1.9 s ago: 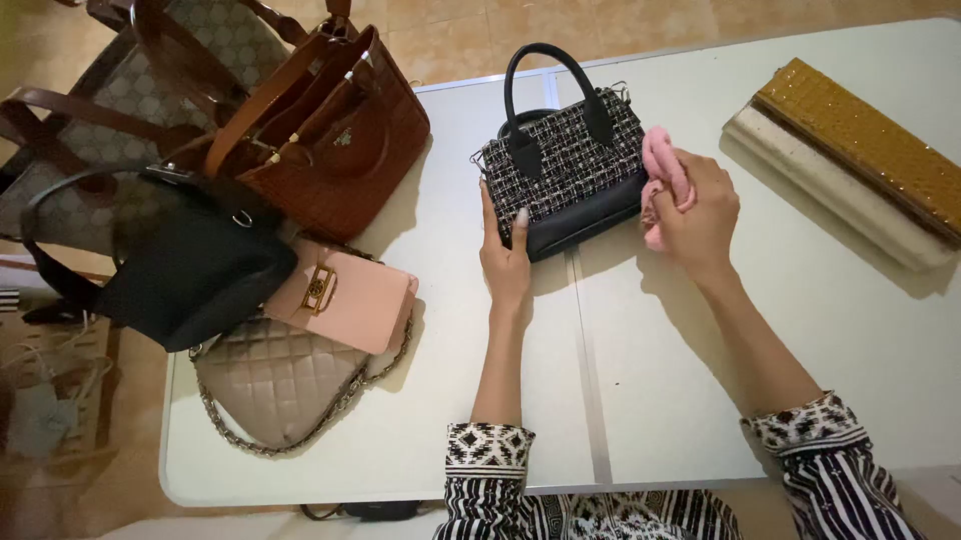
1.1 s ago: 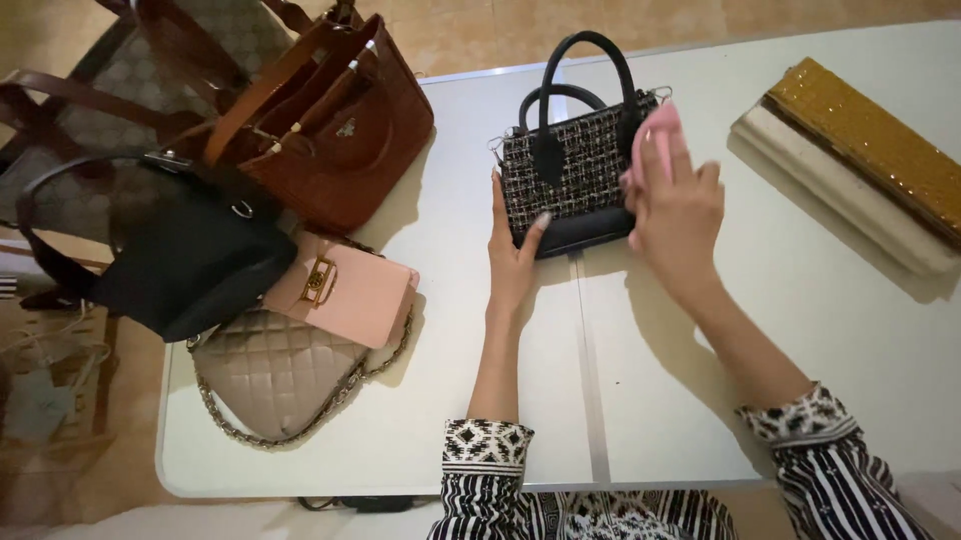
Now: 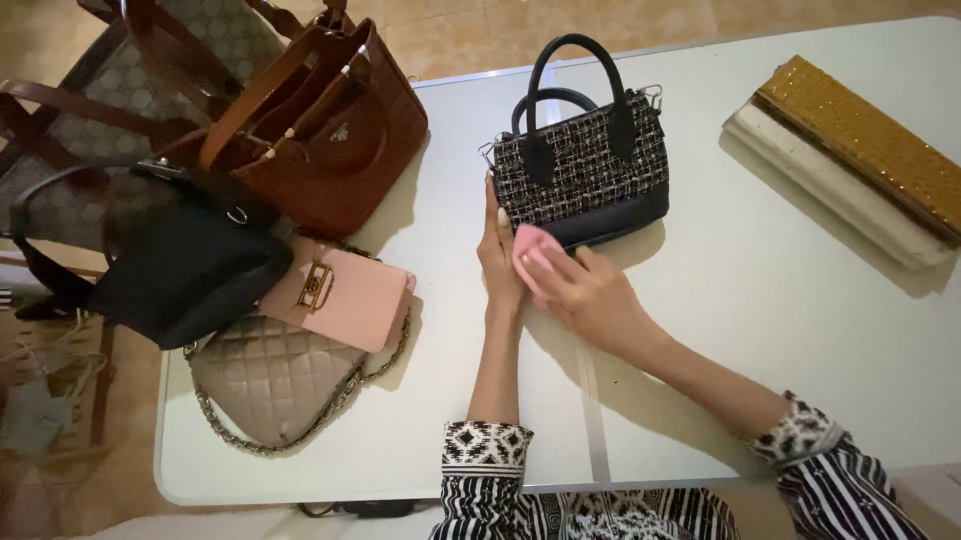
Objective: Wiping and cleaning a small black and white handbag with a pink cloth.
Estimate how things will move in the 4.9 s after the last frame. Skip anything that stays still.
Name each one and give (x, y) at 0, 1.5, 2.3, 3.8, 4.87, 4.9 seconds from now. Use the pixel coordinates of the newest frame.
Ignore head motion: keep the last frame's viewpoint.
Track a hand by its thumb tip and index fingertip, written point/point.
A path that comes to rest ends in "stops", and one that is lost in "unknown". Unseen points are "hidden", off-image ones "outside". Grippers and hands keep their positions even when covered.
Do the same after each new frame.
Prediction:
pink cloth: (536, 252) (617, 207) (562, 232) (553, 237) (640, 181) (647, 176)
right hand: (542, 303)/(526, 260) (610, 252)/(628, 209) (570, 269)/(559, 228) (568, 273)/(548, 236) (633, 225)/(634, 177) (643, 218)/(646, 170)

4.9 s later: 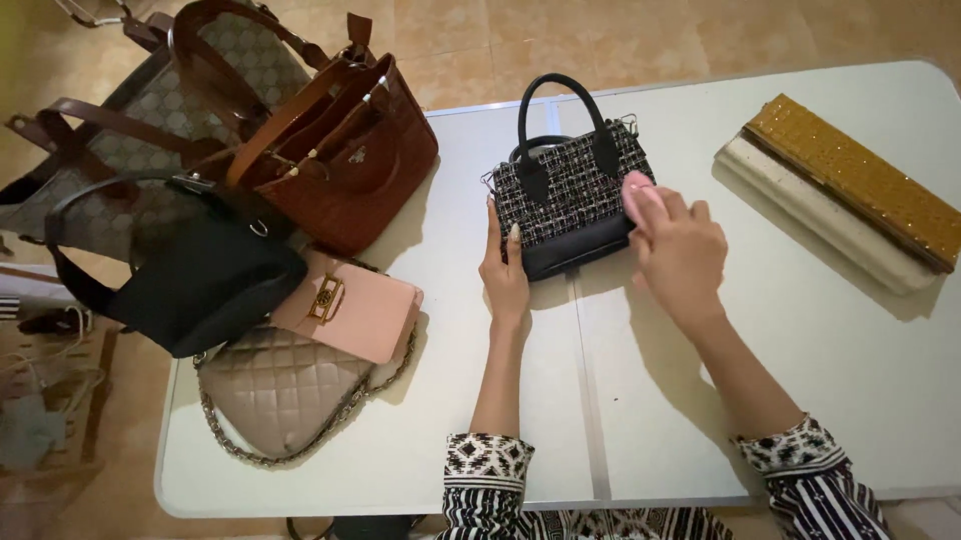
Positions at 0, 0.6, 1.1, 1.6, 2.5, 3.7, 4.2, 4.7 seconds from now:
pink cloth: (640, 198) (552, 259) (579, 243) (578, 247) (542, 273) (608, 222) (646, 203) (565, 246)
right hand: (636, 237)/(638, 193) (561, 289)/(538, 257) (581, 279)/(573, 238) (585, 279)/(574, 240) (564, 296)/(536, 266) (601, 261)/(604, 221) (641, 238)/(641, 193) (574, 272)/(556, 246)

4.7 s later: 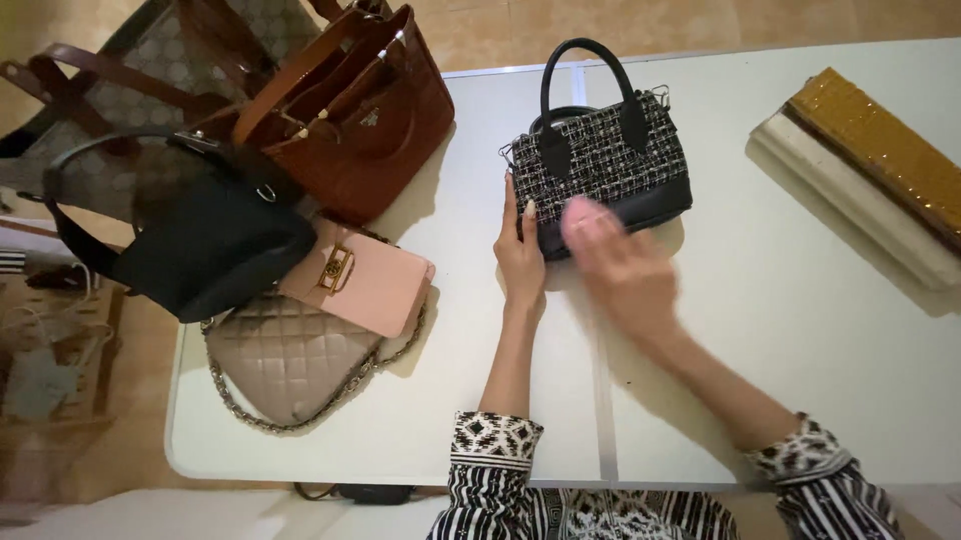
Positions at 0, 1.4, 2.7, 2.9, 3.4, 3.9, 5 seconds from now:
pink cloth: (587, 224) (606, 223) (671, 201) (576, 234) (691, 183) (588, 225) (684, 181)
right hand: (595, 251)/(578, 223) (612, 255)/(599, 222) (653, 250)/(663, 194) (588, 269)/(577, 222) (676, 224)/(693, 176) (592, 262)/(579, 225) (669, 228)/(679, 182)

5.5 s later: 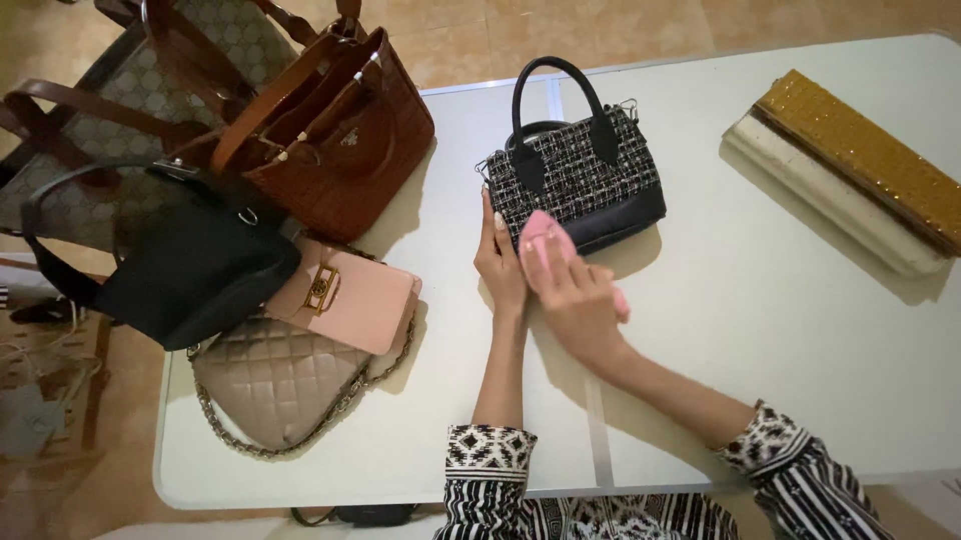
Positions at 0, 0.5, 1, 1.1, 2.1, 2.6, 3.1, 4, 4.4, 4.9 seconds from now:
pink cloth: (545, 245) (645, 198) (533, 249) (564, 235) (528, 254) (534, 271) (548, 216) (574, 237) (605, 188) (584, 243)
left hand: (499, 217)/(485, 190) (502, 218)/(486, 191) (497, 217)/(482, 188) (498, 217)/(483, 189) (478, 236)/(485, 197) (470, 236)/(485, 199) (482, 225)/(483, 200) (511, 221)/(487, 196) (516, 223)/(490, 195) (524, 216)/(491, 193)
right hand: (555, 279)/(539, 237) (637, 243)/(644, 194) (543, 287)/(523, 250) (574, 270)/(560, 232) (551, 294)/(519, 255) (570, 291)/(530, 264) (563, 244)/(538, 211) (604, 266)/(569, 234) (611, 234)/(591, 192) (601, 282)/(576, 244)

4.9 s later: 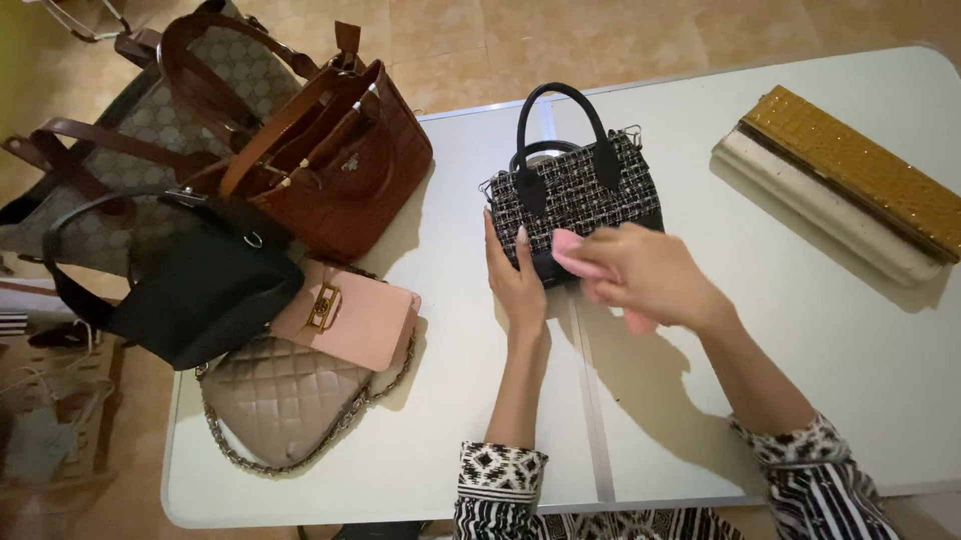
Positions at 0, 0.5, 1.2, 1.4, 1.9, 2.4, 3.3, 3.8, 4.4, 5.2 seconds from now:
black and white tweed handbag: (574, 208) (577, 213) (573, 212) (576, 209) (563, 212) (589, 181) (574, 176) (577, 178) (583, 178) (580, 170)
pink cloth: (578, 256) (613, 147) (677, 198) (681, 203) (684, 215) (673, 220) (640, 242) (617, 144) (617, 138) (568, 256)
left hand: (519, 232)/(487, 210) (525, 234)/(491, 207) (520, 234)/(491, 210) (527, 241)/(486, 211) (631, 275)/(595, 223) (620, 256)/(557, 194) (597, 264)/(544, 185) (592, 261)/(550, 179) (601, 262)/(558, 179) (585, 244)/(545, 176)
right hand: (596, 294)/(570, 257) (611, 189)/(607, 150) (662, 187)/(678, 151) (660, 191)/(666, 157) (669, 210)/(654, 162) (660, 242)/(664, 164) (629, 261)/(613, 200) (627, 184)/(603, 122) (636, 176)/(600, 129) (588, 288)/(545, 272)

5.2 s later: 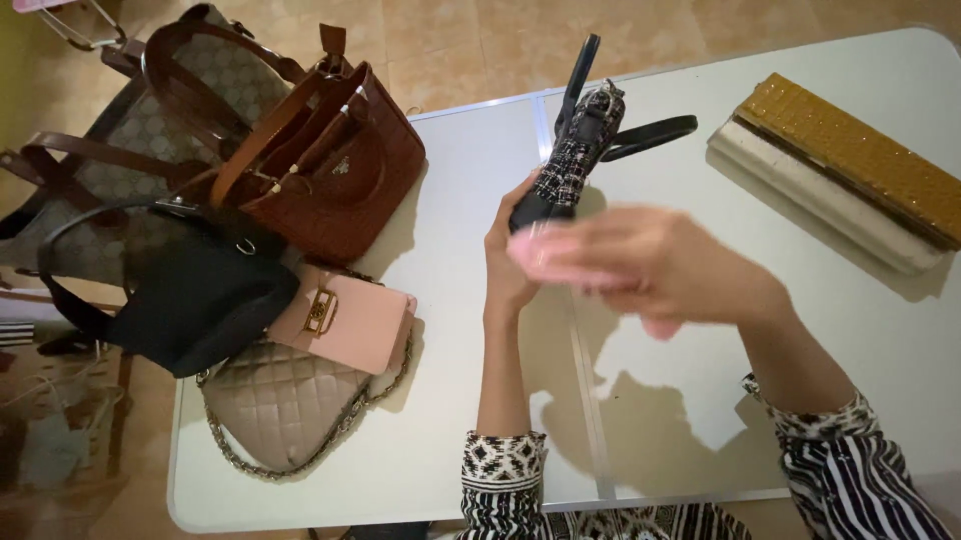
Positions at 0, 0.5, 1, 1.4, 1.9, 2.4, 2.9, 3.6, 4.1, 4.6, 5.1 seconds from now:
black and white tweed handbag: (571, 168) (575, 174) (574, 162) (571, 168) (534, 181) (530, 184) (598, 183) (542, 189) (560, 197) (573, 203) (582, 188)
pink cloth: (556, 256) (558, 249) (574, 202) (551, 227) (574, 200) (644, 213) (689, 200) (640, 198) (579, 237) (609, 188) (557, 226)
left hand: (577, 242)/(536, 175) (581, 249)/(540, 177) (579, 256)/(541, 184) (579, 264)/(531, 171) (526, 241)/(497, 201) (438, 229)/(481, 200) (534, 218)/(479, 179) (569, 273)/(527, 175) (561, 306)/(557, 209) (551, 285)/(537, 186) (551, 257)/(529, 195)
right hand: (578, 288)/(533, 273) (599, 275)/(546, 258) (603, 245)/(559, 188) (576, 264)/(530, 230) (590, 235)/(566, 196) (662, 174)/(632, 154) (655, 187)/(673, 155) (630, 210)/(633, 160) (605, 276)/(570, 239) (601, 227)/(599, 169) (558, 263)/(536, 226)

